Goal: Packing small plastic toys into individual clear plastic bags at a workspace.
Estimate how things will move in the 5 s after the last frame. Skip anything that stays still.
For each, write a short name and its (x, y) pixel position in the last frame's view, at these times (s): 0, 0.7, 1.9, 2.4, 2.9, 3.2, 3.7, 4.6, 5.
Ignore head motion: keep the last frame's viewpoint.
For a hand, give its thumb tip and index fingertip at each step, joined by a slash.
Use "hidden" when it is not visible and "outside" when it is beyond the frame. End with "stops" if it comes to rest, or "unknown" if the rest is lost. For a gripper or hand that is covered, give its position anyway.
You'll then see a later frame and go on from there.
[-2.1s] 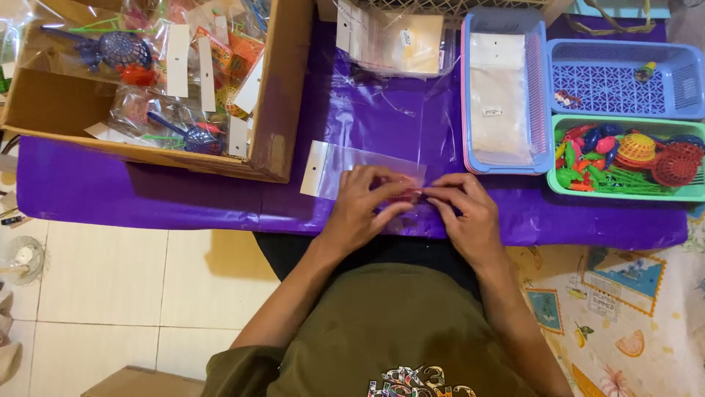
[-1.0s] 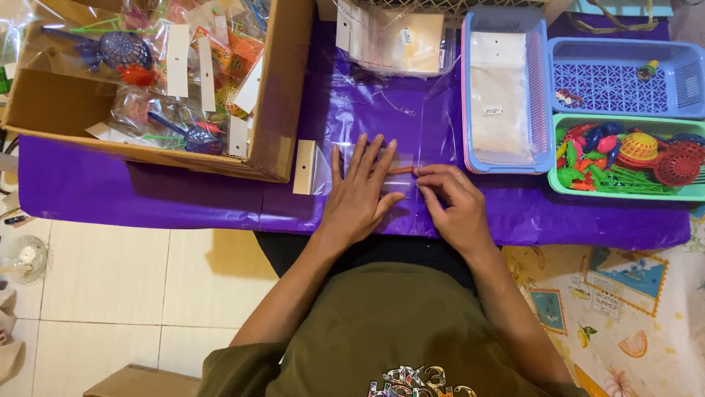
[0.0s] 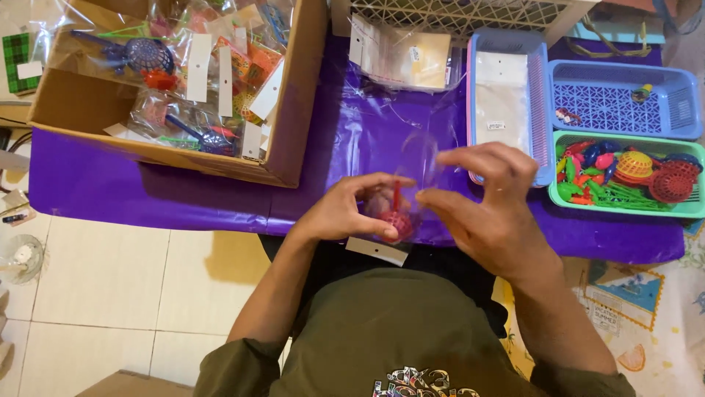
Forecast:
clear plastic bag with white header: (401, 196) (399, 164) (392, 157) (421, 154) (423, 158) (417, 164) (411, 166) (418, 167) (409, 165)
red toy net scoop: (395, 221) (413, 196) (405, 194) (413, 194) (414, 199) (412, 199) (409, 199) stops
left hand: (398, 236)/(413, 184) (411, 212)/(403, 193) (411, 211)/(407, 168) (411, 207)/(407, 175) (404, 205)/(403, 176) (397, 199)/(401, 174) (402, 211)/(399, 175) (391, 206)/(390, 173) (391, 207)/(390, 174)
right hand: (416, 202)/(423, 196) (431, 184)/(432, 180) (428, 192)/(430, 192) (435, 195)/(438, 193) (436, 200)/(439, 200) (435, 197)/(437, 196) (428, 203)/(430, 203) (424, 201)/(428, 203) (424, 202)/(430, 196)

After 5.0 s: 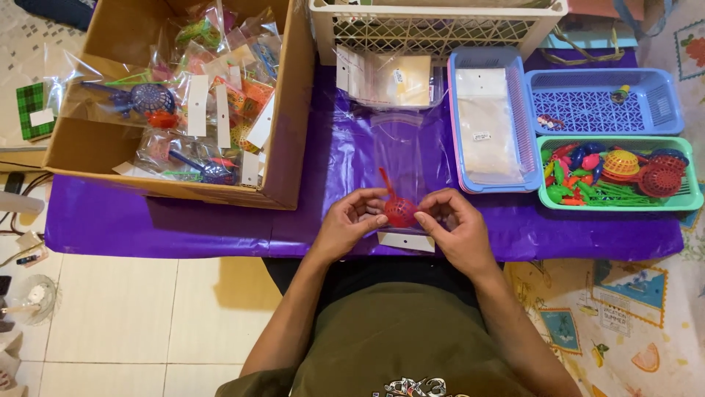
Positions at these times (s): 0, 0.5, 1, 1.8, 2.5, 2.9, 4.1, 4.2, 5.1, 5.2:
clear plastic bag with white header: (401, 180) (395, 182) (390, 181) (389, 183) (387, 184) (387, 184) (388, 183) (388, 183) (399, 187) (398, 186)
green toy fishing rod: hidden hidden hidden hidden hidden hidden (672, 172) (665, 168) (466, 159) (462, 166)
left hand: (387, 221)/(384, 189) (384, 221)/(380, 192) (386, 224)/(382, 213) (389, 223)/(390, 202) (384, 222)/(385, 203) (385, 221)/(385, 204) (387, 221)/(388, 200) (386, 220)/(388, 201) (392, 223)/(392, 195) (392, 223)/(392, 194)
right hand: (418, 213)/(424, 207) (416, 216)/(421, 210) (529, 187)/(525, 179) (605, 192)/(612, 189) (637, 178)/(643, 174) (646, 188)/(651, 182) (696, 164)/outside (693, 161)/(698, 137) (490, 177)/(493, 173) (485, 182)/(489, 177)

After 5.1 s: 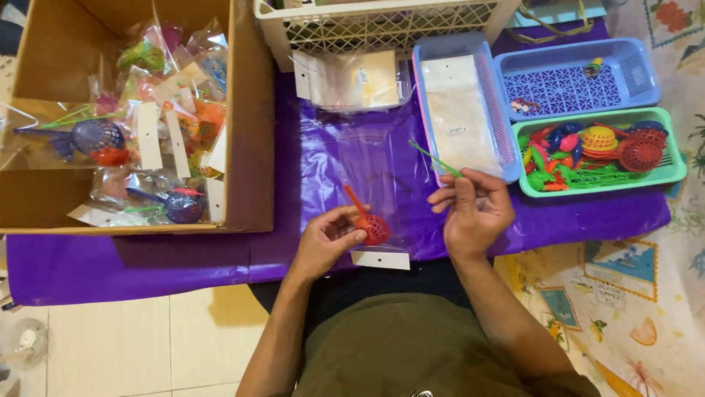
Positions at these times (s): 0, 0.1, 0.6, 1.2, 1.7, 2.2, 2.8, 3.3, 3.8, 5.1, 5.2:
clear plastic bag with white header: (372, 196) (372, 196) (365, 193) (402, 210) (398, 211) (393, 210) (387, 213) (389, 210) (362, 189) stops
red toy net scoop: (371, 227) (372, 226) (367, 228) (373, 239) (365, 242) (362, 242) (358, 238) (370, 235) (356, 230) (349, 220) (348, 215)
green toy fishing rod: (437, 161) (435, 167) (439, 173) (451, 187) (430, 177) (403, 215) (396, 216) (395, 215) (375, 212) (361, 205) (361, 205)
left hand: (370, 236)/(366, 205) (369, 235)/(366, 204) (373, 238)/(366, 213) (382, 250)/(379, 219) (378, 252)/(378, 219) (377, 251)/(372, 220) (371, 248)/(365, 215) (374, 250)/(372, 220) (362, 245)/(354, 222) (347, 228)/(333, 193) (345, 226)/(333, 190)
right hand: (464, 177)/(467, 172) (460, 182)/(463, 176) (466, 183)/(468, 180) (491, 160)/(486, 171) (466, 152)/(458, 147) (428, 169)/(403, 194) (424, 247)/(408, 219) (424, 247)/(421, 242) (390, 238)/(394, 193) (408, 213)/(404, 203) (419, 210)/(414, 199)

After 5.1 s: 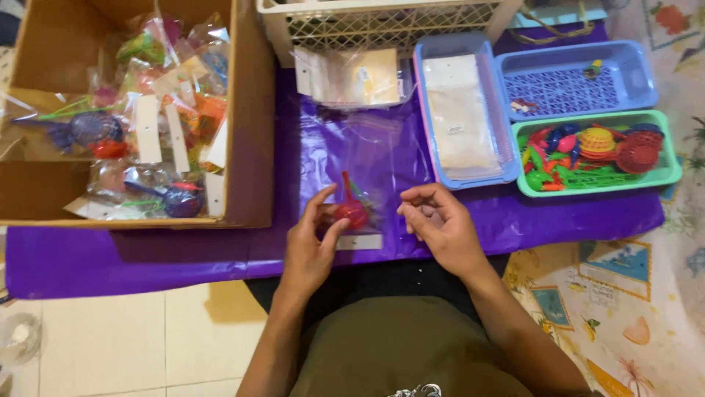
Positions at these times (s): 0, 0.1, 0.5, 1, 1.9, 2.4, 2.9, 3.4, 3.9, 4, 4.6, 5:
pink toy fish: (568, 142) (568, 142) (568, 142) (575, 143) (464, 207) (432, 194) (441, 210) (444, 218) (436, 212) (436, 213) (389, 198) hidden
dark blue toy fish: hidden hidden hidden hidden hidden hidden hidden (559, 138) (561, 139) (568, 139) (454, 170) (366, 172)
left hand: (347, 222)/(334, 187) (345, 220)/(334, 183) (338, 206)/(322, 171) (322, 193)/(314, 169) (468, 216)/(476, 191) (430, 201)/(432, 181) (445, 215)/(454, 198) (447, 222)/(462, 208) (440, 216)/(453, 200) (440, 217)/(452, 200) (390, 192)/(390, 189) (374, 180)/(370, 155)
right hand: (408, 208)/(405, 197) (419, 205)/(415, 193) (553, 177)/(556, 168) (580, 153)/(584, 141) (466, 212)/(477, 203) (538, 173)/(541, 175) (574, 137)/(581, 141) (556, 150)/(567, 152) (552, 146)/(567, 146) (560, 147)/(573, 147) (456, 181)/(460, 159) (375, 176)/(371, 164)

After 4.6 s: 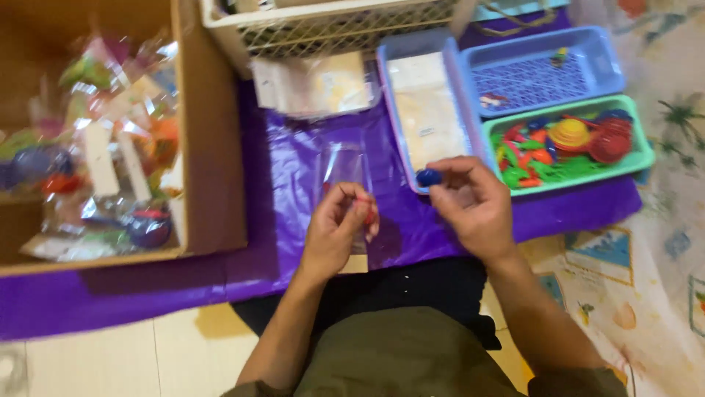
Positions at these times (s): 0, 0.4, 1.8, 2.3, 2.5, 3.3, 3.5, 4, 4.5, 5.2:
pink toy fish: (365, 210) hidden (335, 187) (326, 182) stops
dark blue toy fish: (428, 176) (338, 186) (348, 180) (338, 194) (340, 196) (342, 194) (345, 195) (346, 189) (343, 194) (341, 197)
left hand: (365, 204)/(366, 200) (346, 195)/(340, 169) (344, 199)/(339, 171) (337, 199)/(331, 188) (339, 199)/(334, 191) (337, 198)/(334, 188) (341, 198)/(337, 189) (341, 199)/(338, 178) (340, 200)/(337, 187) (344, 206)/(338, 189)
right hand: (431, 187)/(433, 164) (348, 189)/(343, 176) (352, 184)/(354, 172) (341, 194)/(342, 181) (343, 195)/(343, 184) (340, 200)/(343, 184) (346, 194)/(347, 185) (357, 189)/(359, 175) (350, 204)/(352, 178) (346, 199)/(350, 189)

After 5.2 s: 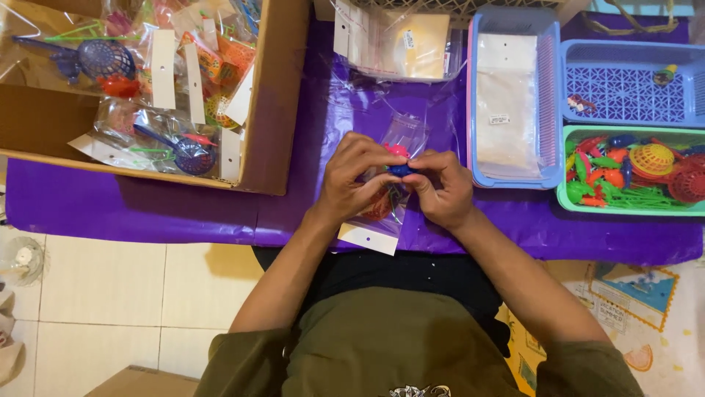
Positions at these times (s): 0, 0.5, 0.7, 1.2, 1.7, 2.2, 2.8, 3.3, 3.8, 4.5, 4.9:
pink toy fish: (397, 150) (396, 156) (397, 157) (389, 156) (370, 144) (395, 155) (395, 158) (391, 154) (389, 150) (399, 162) (396, 181)
dark blue toy fish: (401, 170) (424, 183) (420, 177) (412, 174) hidden hidden hidden hidden hidden hidden hidden
left hand: (403, 179)/(402, 160) (395, 153)/(396, 136) (396, 149)/(392, 138) (400, 167)/(392, 150) (378, 147)/(373, 133) (392, 159)/(391, 144) (389, 157)/(389, 154) (390, 158)/(386, 145) (387, 158)/(387, 140) (398, 179)/(396, 153) (391, 183)/(391, 173)
right hand: (405, 173)/(411, 164) (430, 193)/(433, 190) (414, 192)/(427, 189) (406, 184)/(412, 171) (373, 167)/(385, 130) (387, 165)/(395, 145) (387, 164)/(395, 151) (386, 164)/(392, 142) (393, 154)/(400, 134) (400, 166)/(405, 151) (392, 185)/(400, 169)

